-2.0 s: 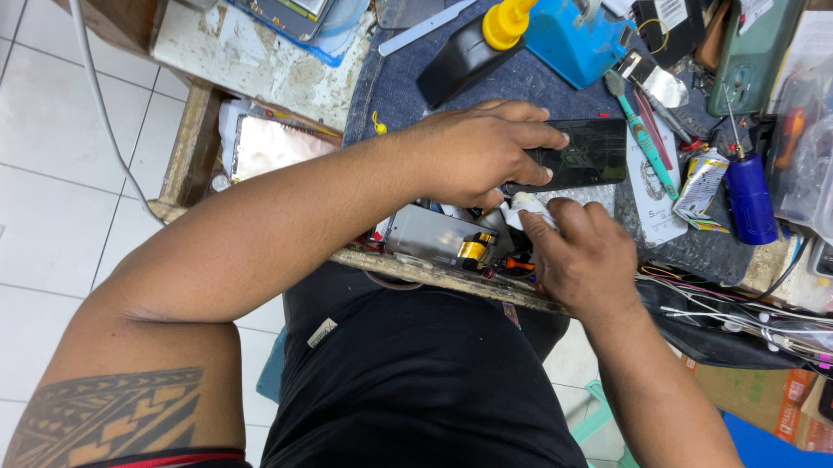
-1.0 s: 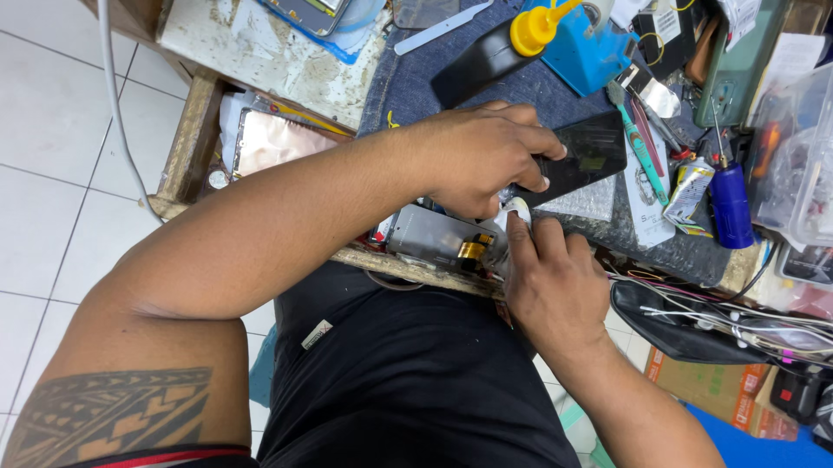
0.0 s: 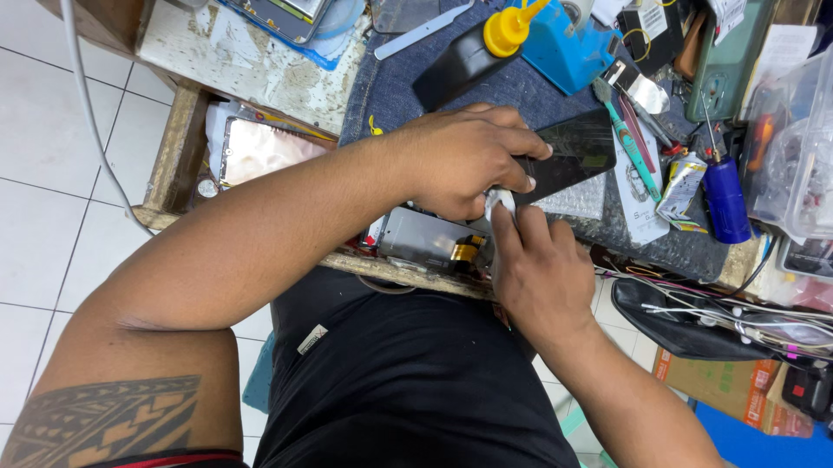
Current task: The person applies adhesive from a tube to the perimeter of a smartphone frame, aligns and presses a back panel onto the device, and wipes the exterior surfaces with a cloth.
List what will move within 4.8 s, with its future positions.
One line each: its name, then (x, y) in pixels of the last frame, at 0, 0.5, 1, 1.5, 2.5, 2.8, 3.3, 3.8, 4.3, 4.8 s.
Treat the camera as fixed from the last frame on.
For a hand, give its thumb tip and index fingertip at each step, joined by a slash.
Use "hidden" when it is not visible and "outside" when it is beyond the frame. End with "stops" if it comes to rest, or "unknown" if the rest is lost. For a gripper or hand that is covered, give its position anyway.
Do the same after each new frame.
black smartphone: (558, 159) (560, 162) (560, 162) (565, 162) (557, 167) (577, 177) (577, 192) (574, 190) (601, 212) (578, 215)
small stained white cloth: (498, 203) (497, 206) (495, 231) (507, 243) (528, 258) (574, 273) (584, 274) (610, 278) (624, 281) (576, 265)
left hand: (479, 212)/(528, 188) (480, 213)/(529, 190) (471, 209)/(527, 191) (474, 206)/(530, 192) (488, 217)/(548, 184) (534, 208)/(582, 173) (551, 211)/(601, 172) (501, 251)/(539, 201) (564, 253)/(629, 177) (550, 257)/(598, 219)
right hand: (510, 241)/(499, 199) (507, 244)/(497, 204) (507, 268)/(499, 234) (522, 268)/(511, 240) (535, 284)/(527, 260) (571, 291)/(568, 267) (577, 288)/(582, 268) (599, 293)/(602, 276) (616, 299)/(615, 280) (566, 289)/(577, 270)

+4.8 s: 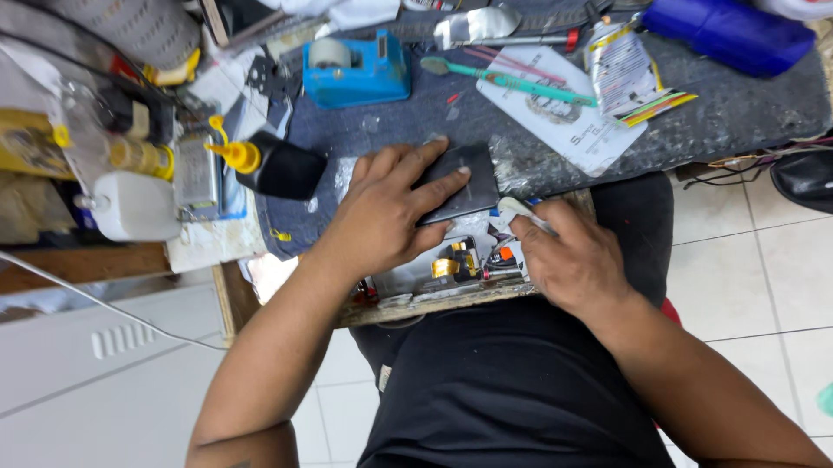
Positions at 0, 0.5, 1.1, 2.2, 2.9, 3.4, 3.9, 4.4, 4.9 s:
black smartphone: (440, 186) (413, 185) (416, 187) (415, 190) (413, 181) stops
small stained white cloth: (515, 213) (502, 213) (500, 216) (516, 214) (504, 238) (470, 231) (492, 235) (508, 212) (488, 213)
left hand: (445, 235)/(463, 175) (442, 224)/(471, 185) (442, 225)/(472, 185) (443, 226)/(471, 189) (438, 225)/(469, 203) (439, 222)/(463, 202) (437, 222)/(460, 203) (439, 227)/(461, 206) (439, 230)/(463, 210)
right hand: (528, 240)/(513, 220) (516, 236)/(497, 218) (509, 242)/(490, 221) (532, 234)/(514, 217) (516, 244)/(507, 231) (486, 242)/(471, 229) (498, 243)/(492, 234) (513, 226)/(509, 222) (494, 233)/(491, 211)

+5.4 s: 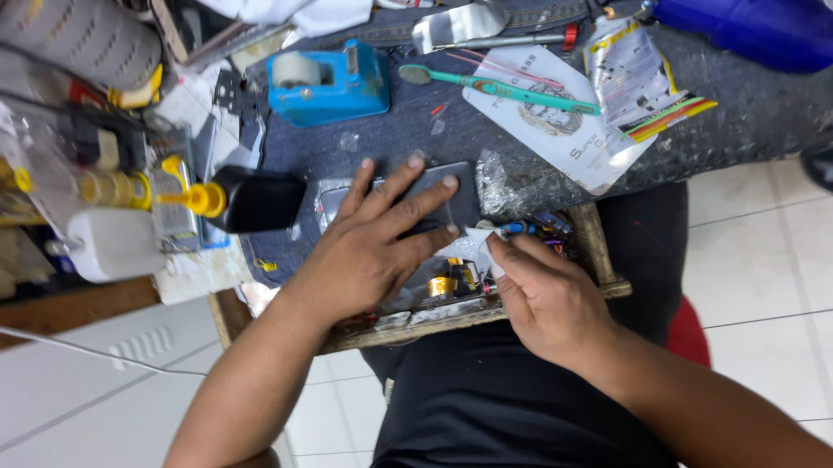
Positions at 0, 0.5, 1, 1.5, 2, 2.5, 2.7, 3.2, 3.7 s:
black smartphone: (404, 203) (394, 203) (395, 204) (390, 212) (382, 214) (384, 216) (379, 214) (374, 200) (374, 200)
small stained white cloth: (476, 242) (457, 225) (457, 218) (447, 186) (448, 171) (514, 264) (516, 263) (533, 265) (533, 267)
black bottle with yellow nozzle: (250, 200) (250, 200) (250, 200) (250, 200) (250, 200) (250, 200) (250, 200) (250, 200) (216, 224)
left hand: (419, 262)/(450, 240) (410, 260)/(447, 232) (412, 262)/(449, 233) (408, 265)/(447, 234) (411, 266)/(446, 232) (420, 277)/(442, 244) (424, 259)/(434, 235) (384, 276)/(370, 259) (251, 216)/(203, 201)
right hand: (498, 276)/(487, 237) (482, 280)/(467, 227) (482, 275)/(465, 216) (473, 250)/(461, 192) (471, 224)/(459, 179) (508, 280)/(497, 257) (513, 274)/(504, 252) (551, 266)/(520, 255) (549, 264)/(526, 251)

